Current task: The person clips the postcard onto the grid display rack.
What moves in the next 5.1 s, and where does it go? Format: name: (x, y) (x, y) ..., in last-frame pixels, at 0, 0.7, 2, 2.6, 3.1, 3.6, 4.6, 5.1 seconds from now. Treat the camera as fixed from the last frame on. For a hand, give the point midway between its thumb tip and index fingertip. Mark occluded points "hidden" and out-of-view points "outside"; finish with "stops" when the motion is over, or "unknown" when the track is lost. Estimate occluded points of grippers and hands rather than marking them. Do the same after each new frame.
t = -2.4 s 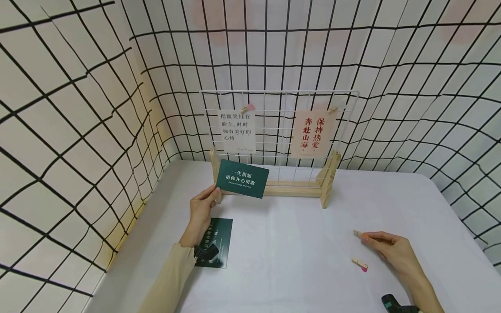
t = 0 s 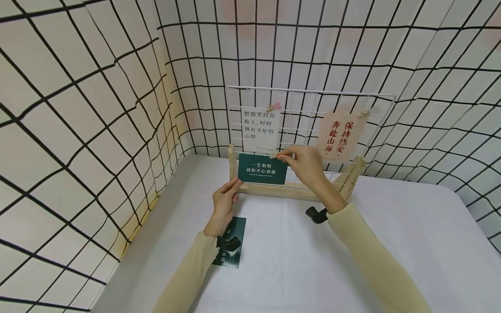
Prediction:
left hand: (244, 179) (245, 179) (245, 176) (246, 176) (243, 181) (232, 203) (233, 247) (234, 246)
right hand: (281, 156) (277, 156) (276, 155) (282, 154) (310, 172) (350, 208) (383, 268) (381, 272)

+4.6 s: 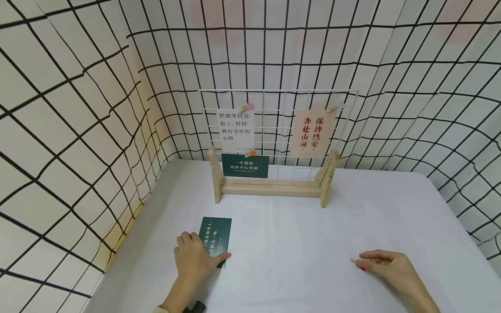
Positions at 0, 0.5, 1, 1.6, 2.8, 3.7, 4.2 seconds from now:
green postcard with long text lines: (214, 241) (216, 240) (223, 236) (230, 234) (234, 237) stops
wooden clip with pink decoration: (359, 263) (357, 262) (358, 263) (357, 258) (360, 254) stops
left hand: (217, 247) (218, 246) (223, 239) (227, 235) (224, 245) (226, 243) (223, 241)

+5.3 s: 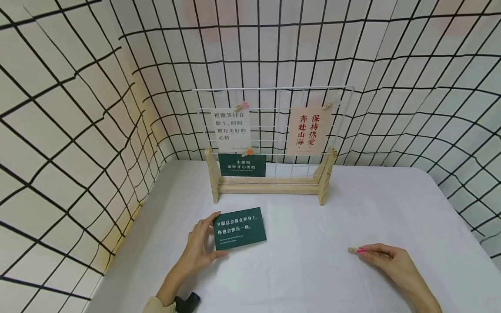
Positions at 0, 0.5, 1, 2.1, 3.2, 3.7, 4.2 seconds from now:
green postcard with long text lines: (239, 229) (249, 212) (263, 196) (292, 173) (298, 168) stops
wooden clip with pink decoration: (356, 251) (340, 232) (332, 217) (322, 164) (321, 155) stops
left hand: (228, 232) (237, 215) (250, 196) (280, 174) (287, 168) stops
right hand: (363, 250) (346, 232) (338, 219) (330, 166) (330, 156) stops

